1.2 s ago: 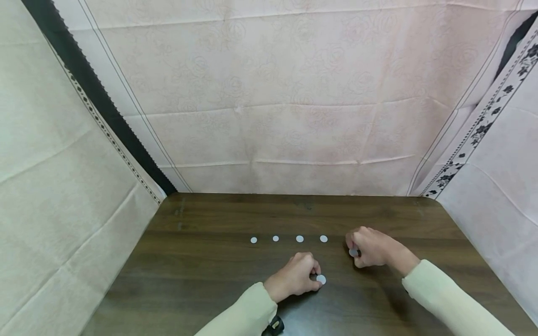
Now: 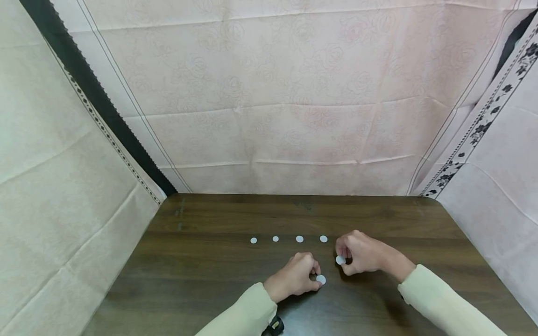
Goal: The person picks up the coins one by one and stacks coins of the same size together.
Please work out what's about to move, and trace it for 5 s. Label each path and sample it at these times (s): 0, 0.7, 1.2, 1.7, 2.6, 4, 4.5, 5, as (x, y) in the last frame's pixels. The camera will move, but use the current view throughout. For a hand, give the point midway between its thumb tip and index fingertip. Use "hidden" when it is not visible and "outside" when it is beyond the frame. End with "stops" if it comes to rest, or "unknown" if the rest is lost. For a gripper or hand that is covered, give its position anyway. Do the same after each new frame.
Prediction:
large silver coin: (340, 260) (333, 268) (329, 273) (326, 275) (323, 278) stops
right hand: (340, 263) (334, 272) (330, 277) (327, 279) (323, 282) stops

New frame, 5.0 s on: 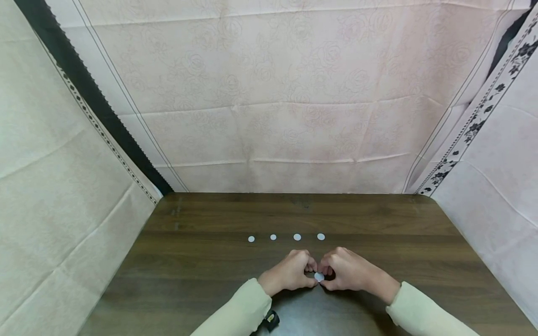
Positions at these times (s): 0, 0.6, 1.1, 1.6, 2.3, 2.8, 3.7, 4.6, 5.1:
left hand: (315, 279) (314, 278) (314, 278) (307, 271) (269, 248) (249, 239) stops

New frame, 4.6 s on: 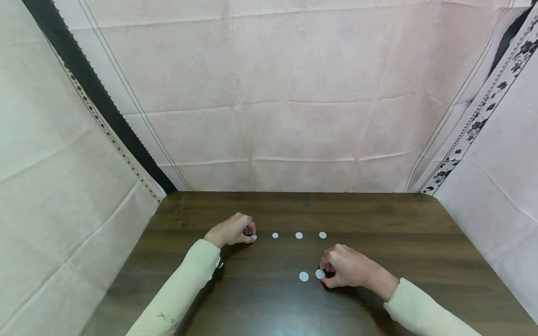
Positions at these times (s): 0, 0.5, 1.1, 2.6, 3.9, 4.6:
small silver coin: (254, 237) (253, 238) (252, 243) (272, 265) (283, 277) (283, 278)
left hand: (252, 239) (252, 240) (251, 245) (270, 267) (282, 279) (282, 279)

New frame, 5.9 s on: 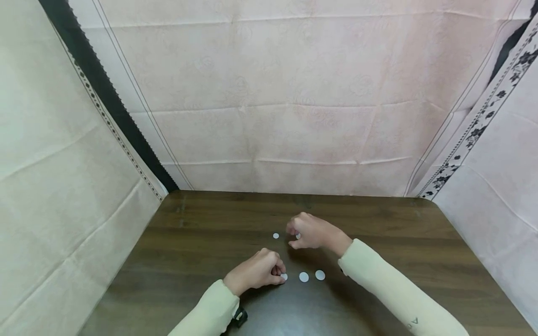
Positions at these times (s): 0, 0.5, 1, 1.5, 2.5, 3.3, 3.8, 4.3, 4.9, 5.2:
small silver coin: (276, 235) (276, 235) (275, 235) (274, 236) (277, 239) (288, 249) (291, 257) (291, 268) (287, 275) (286, 275)
right hand: (287, 239) (279, 236) (275, 237) (275, 239) (276, 240) (286, 251) (290, 260) (291, 271) (288, 276) (288, 279)

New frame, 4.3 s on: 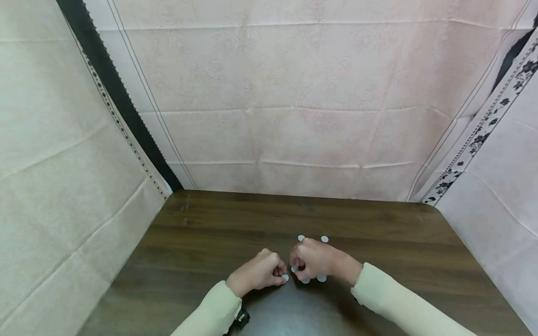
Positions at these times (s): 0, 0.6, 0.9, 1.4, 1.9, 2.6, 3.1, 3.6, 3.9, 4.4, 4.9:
small silver coin: (293, 269) (289, 275) stops
right hand: (293, 271) (290, 277) (290, 280) (289, 280) (289, 280) (288, 281) (291, 279) (290, 279) (288, 274) (297, 261) (301, 244)

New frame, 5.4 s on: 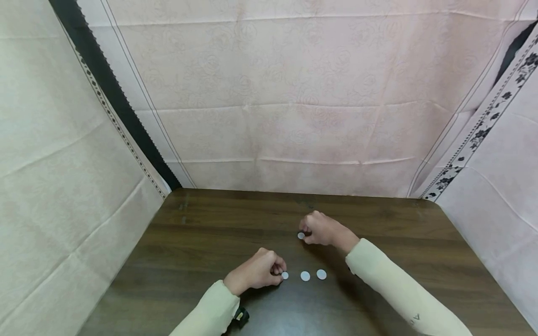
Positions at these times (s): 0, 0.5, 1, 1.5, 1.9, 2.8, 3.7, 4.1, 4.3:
medium silver coin: (301, 235) (300, 236) (300, 235) (299, 235) (300, 237) (296, 257) (294, 262) stops
left hand: (282, 276) (282, 276) (282, 276) (282, 276) (282, 276) (281, 277) (281, 269) (286, 263) (288, 262)
right hand: (301, 236) (299, 237) (299, 238) (300, 239) (300, 240) (295, 260) stops

